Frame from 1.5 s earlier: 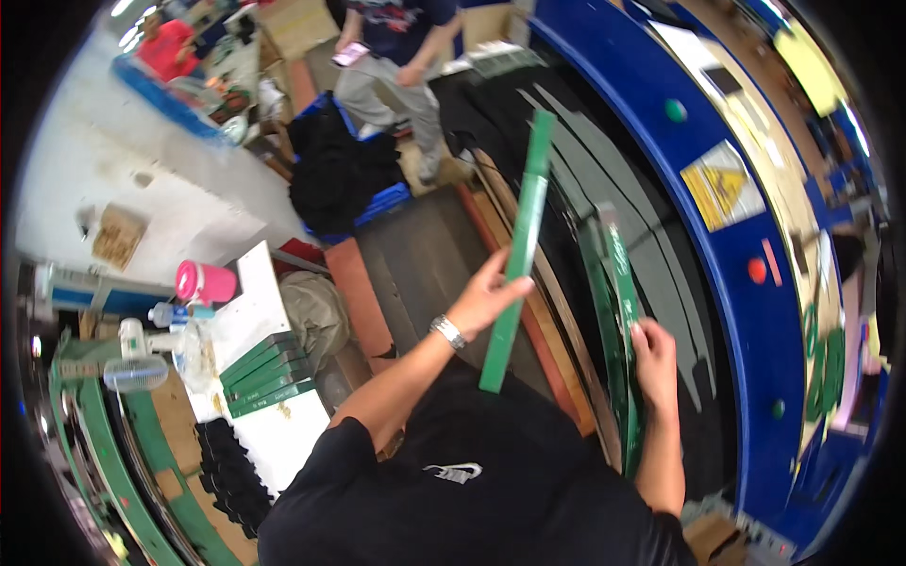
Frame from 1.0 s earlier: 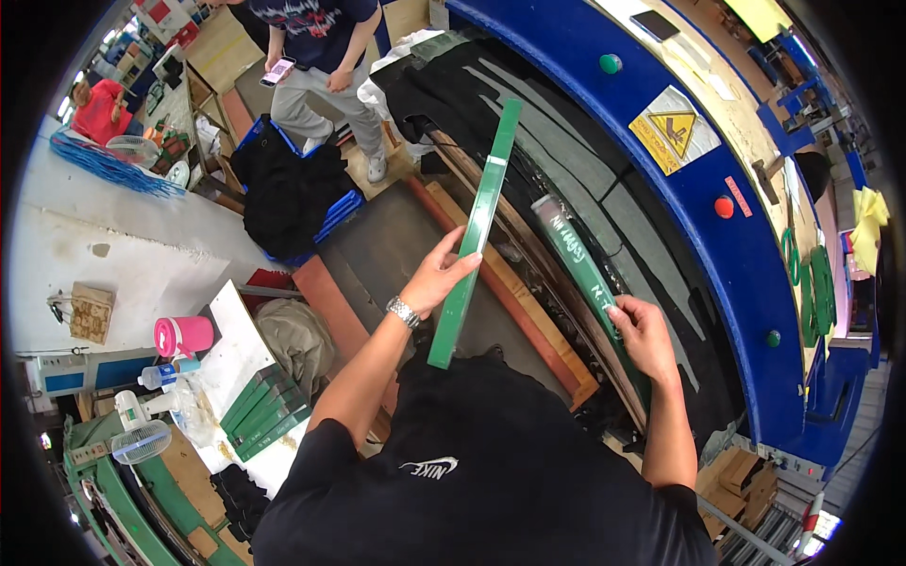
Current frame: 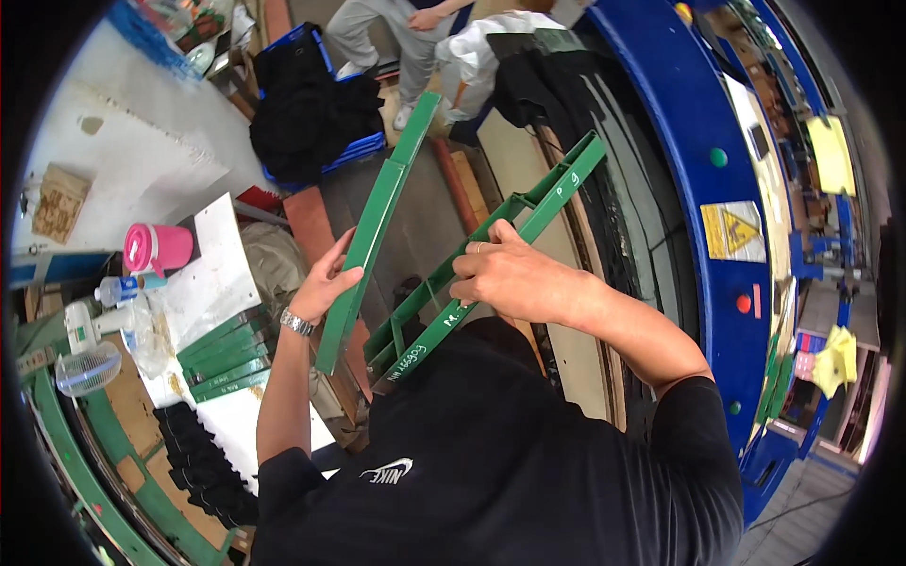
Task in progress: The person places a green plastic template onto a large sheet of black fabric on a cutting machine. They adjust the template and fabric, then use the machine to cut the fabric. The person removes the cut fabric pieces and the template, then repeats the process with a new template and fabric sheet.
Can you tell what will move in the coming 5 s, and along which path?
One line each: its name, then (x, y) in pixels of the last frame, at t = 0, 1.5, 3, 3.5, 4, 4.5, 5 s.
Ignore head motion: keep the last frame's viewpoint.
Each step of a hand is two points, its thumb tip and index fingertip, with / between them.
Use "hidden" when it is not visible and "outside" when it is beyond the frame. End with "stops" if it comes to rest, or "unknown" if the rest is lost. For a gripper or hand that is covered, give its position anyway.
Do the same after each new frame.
green cutting die: (378, 226) (255, 424) (198, 298) (201, 288) stops
green cutting die: (484, 262) (251, 413) (200, 285) (201, 275) (194, 272) stops
left hand: (360, 271)/(350, 231) (297, 476)/(296, 406) (207, 269)/(217, 269) (216, 270)/(222, 274) (211, 273)/(221, 276) (245, 328)/(251, 323) (245, 350)/(234, 321)
right hand: (484, 300)/(468, 298) (288, 387)/(280, 398) (205, 269)/(208, 275) (212, 262)/(219, 264) (206, 260)/(211, 258) (352, 193)/(356, 186) (501, 246)/(509, 244)

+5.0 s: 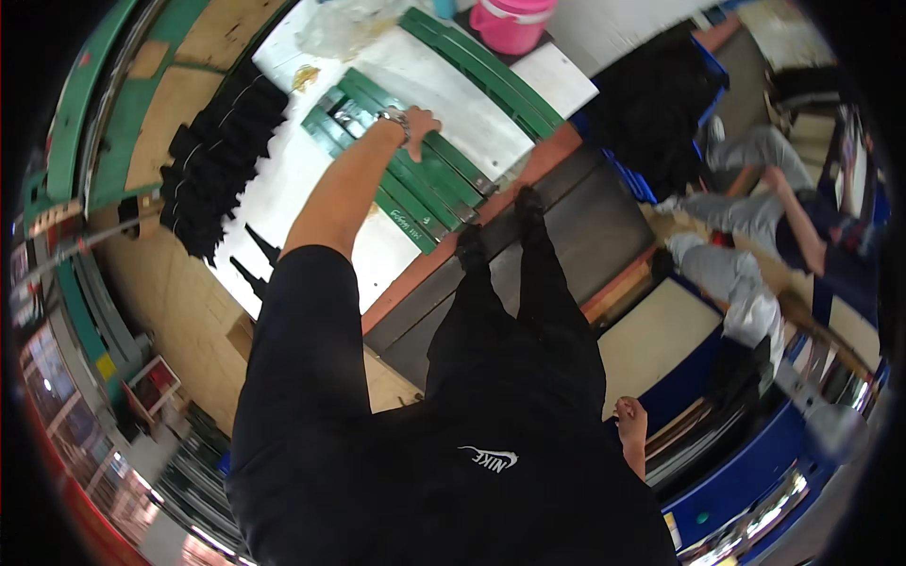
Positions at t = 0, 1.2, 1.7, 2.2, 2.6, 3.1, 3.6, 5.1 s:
green ladder-shaped cutting die: (408, 147) (630, 310) (634, 490) (609, 484) (608, 460) (614, 465) (618, 460) (620, 457)
green ladder-shaped cutting die: (423, 136) (607, 310) (626, 475) (605, 471) (604, 448) stops
large black fabric sheet: hidden (602, 466) (602, 466) (602, 466) (602, 466) (602, 466) (620, 419) (648, 422)
left hand: (411, 164)/(436, 131) (607, 301)/(614, 287) (633, 483)/(645, 469) (613, 481)/(626, 472) (604, 466)/(614, 452) (590, 476)/(603, 469) (596, 471)/(609, 465) (750, 306)/(754, 290)
right hand: (618, 399)/(618, 400) (516, 509)/(520, 515) (520, 492)/(518, 500) (515, 495)/(514, 499) (527, 521)/(524, 520) (536, 522)/(537, 525) (530, 519)/(531, 521) (509, 523)/(515, 523)

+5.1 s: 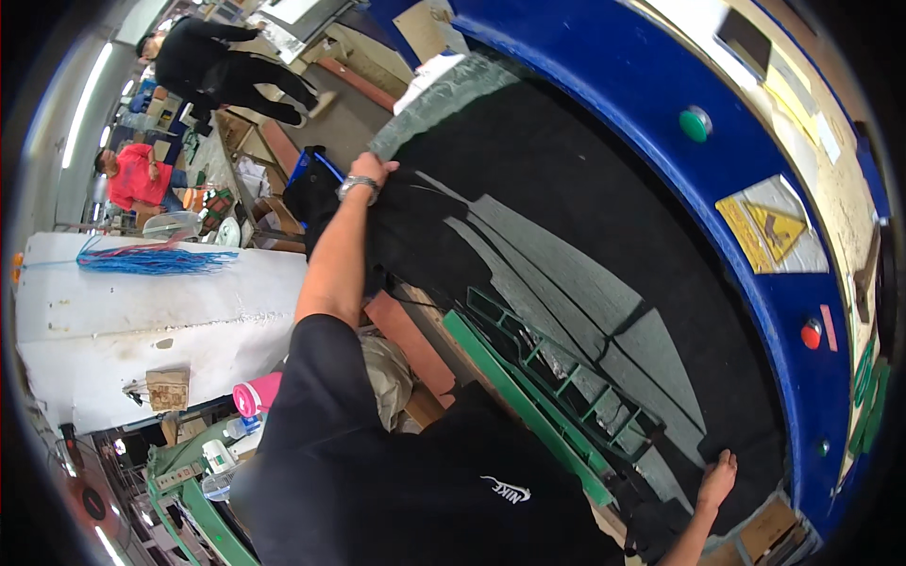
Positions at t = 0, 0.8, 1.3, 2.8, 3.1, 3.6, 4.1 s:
green ladder-shaped cutting die: (563, 371) (563, 371) (563, 371) (563, 371) (563, 371) (580, 369) (553, 356)
large black fabric sheet: (595, 262) (585, 263) (607, 299) (646, 375) (645, 366) (591, 260) (591, 260)
left hand: (397, 165)/(380, 169) (413, 194)/(403, 174) (653, 469)/(670, 453) (648, 480)/(656, 477) (640, 495)/(646, 488) (615, 470)/(623, 459) (461, 292)/(462, 279)
right hand: (716, 470)/(722, 459) (696, 508)/(705, 511) (716, 518)/(711, 529) (753, 494)/(751, 504) (759, 491)/(764, 499) (657, 438)/(670, 427) (624, 401)/(630, 396)

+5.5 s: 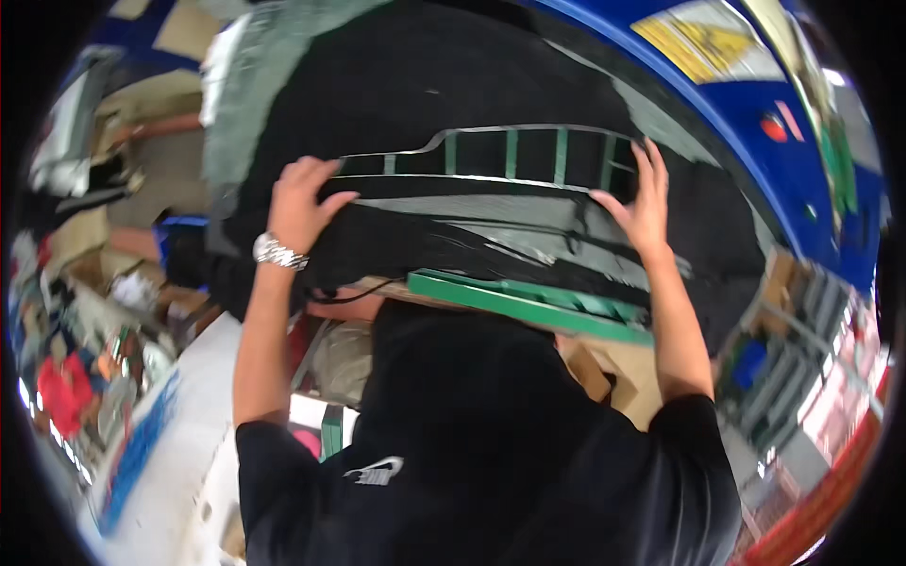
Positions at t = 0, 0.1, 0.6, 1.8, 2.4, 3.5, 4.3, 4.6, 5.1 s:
green ladder-shaped cutting die: (481, 156) (507, 157) (476, 158) (468, 164) (477, 163) (495, 166) (495, 166) (495, 166) (478, 165)
green ladder-shaped cutting die: (535, 303) (535, 303) (535, 303) (535, 303) (535, 303) (543, 311) (653, 357) (740, 403) (558, 298)
left hand: (341, 189)/(329, 162) (355, 184)/(343, 159) (320, 184)/(312, 163) (331, 185)/(322, 169) (317, 185)/(311, 176) (556, 328)/(552, 311) (613, 367)/(622, 351) (514, 220)/(530, 168) (453, 195)/(468, 128)
right hand: (592, 191)/(623, 152) (607, 201)/(650, 160) (595, 212)/(623, 172) (608, 209)/(629, 172) (604, 211)/(626, 175) (656, 338)/(675, 326) (710, 418)/(733, 356) (686, 436)/(763, 352) (511, 325)/(528, 257)

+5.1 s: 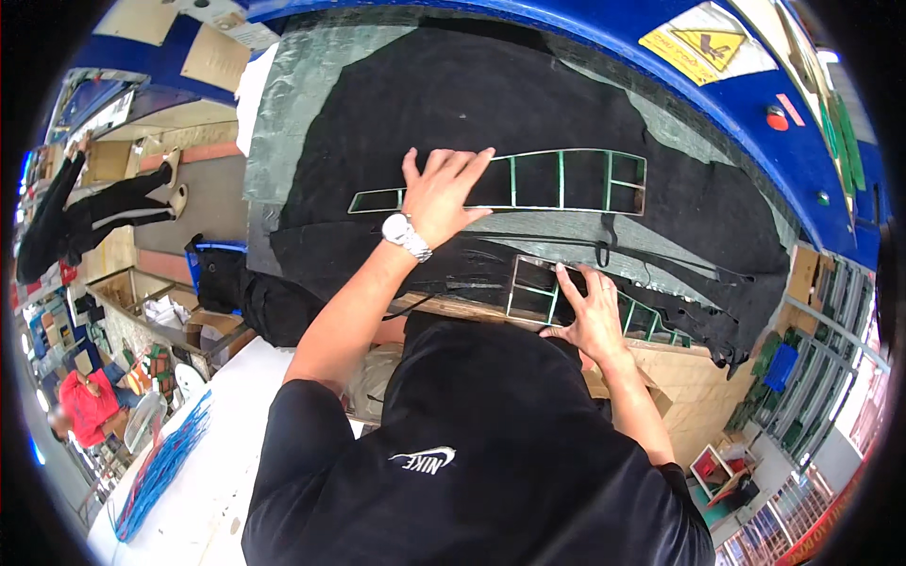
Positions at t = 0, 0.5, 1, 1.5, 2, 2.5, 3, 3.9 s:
green ladder-shaped cutting die: (503, 183) (509, 181) (528, 229) (533, 280) (526, 286) stops
green ladder-shaped cutting die: (592, 304) (594, 305) (652, 336) (545, 195) (490, 170) (496, 174) stops
left hand: (483, 214)/(490, 149) (481, 209)/(487, 155) (511, 251)/(533, 209) (516, 304)/(530, 275) (376, 219)/(354, 192) (376, 220)/(354, 198) (369, 217)/(355, 199) (378, 221)/(364, 201)
right hand: (549, 334)/(560, 267) (547, 331)/(562, 268) (626, 371)/(647, 294) (538, 229)/(514, 148) (499, 212)/(493, 132) (633, 204)/(641, 190) (631, 217)/(640, 206) (636, 216)/(644, 206)

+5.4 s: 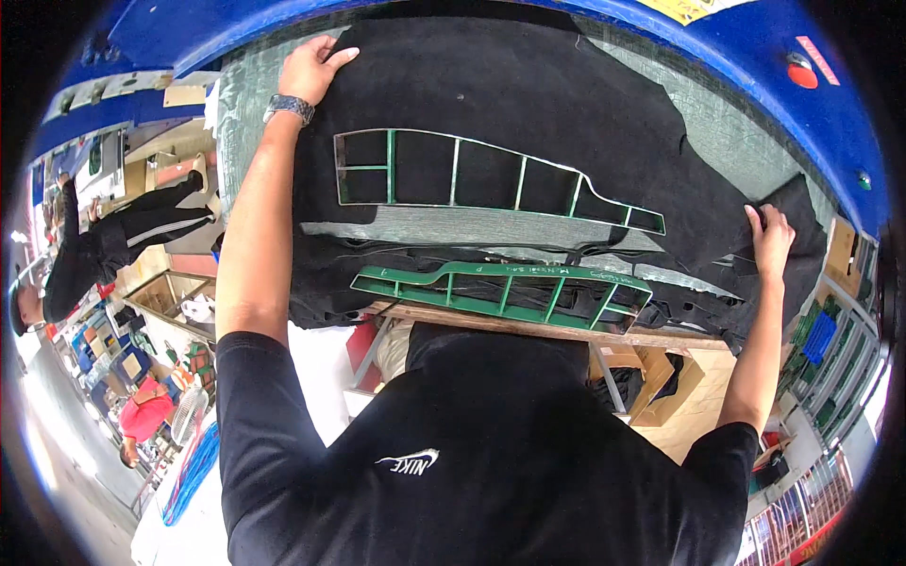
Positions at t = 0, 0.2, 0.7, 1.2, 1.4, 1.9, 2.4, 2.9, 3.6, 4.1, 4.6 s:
green ladder-shaped cutting die: (503, 291) (503, 291) (503, 291) (503, 291) (503, 291) (503, 291) (509, 283) (501, 281) (532, 116) stops
green ladder-shaped cutting die: (493, 177) (493, 177) (486, 167) (472, 170) (470, 173) (477, 176) (478, 185) stops
large black fabric sheet: (517, 141) (504, 133) (491, 129) (494, 143) stops
left hand: (351, 52)/(322, 57) (318, 109)/(294, 108) (288, 190)/(269, 184) (348, 221)/(328, 195) (343, 212)/(327, 201) (336, 210)/(322, 200) (407, 295)/(408, 251) (381, 287)/(387, 260) (389, 102)/(385, 69) (390, 90)/(389, 59) (386, 84)/(368, 61)
right hand: (749, 207)/(763, 207) (724, 215)/(742, 198) (638, 221)/(653, 199) (637, 219)/(647, 208) (634, 218)/(643, 204) (629, 221)/(638, 205) (609, 335)/(635, 284) (601, 327)/(622, 277) (655, 210)/(684, 149) (651, 194)/(678, 154) (668, 198)/(678, 184)

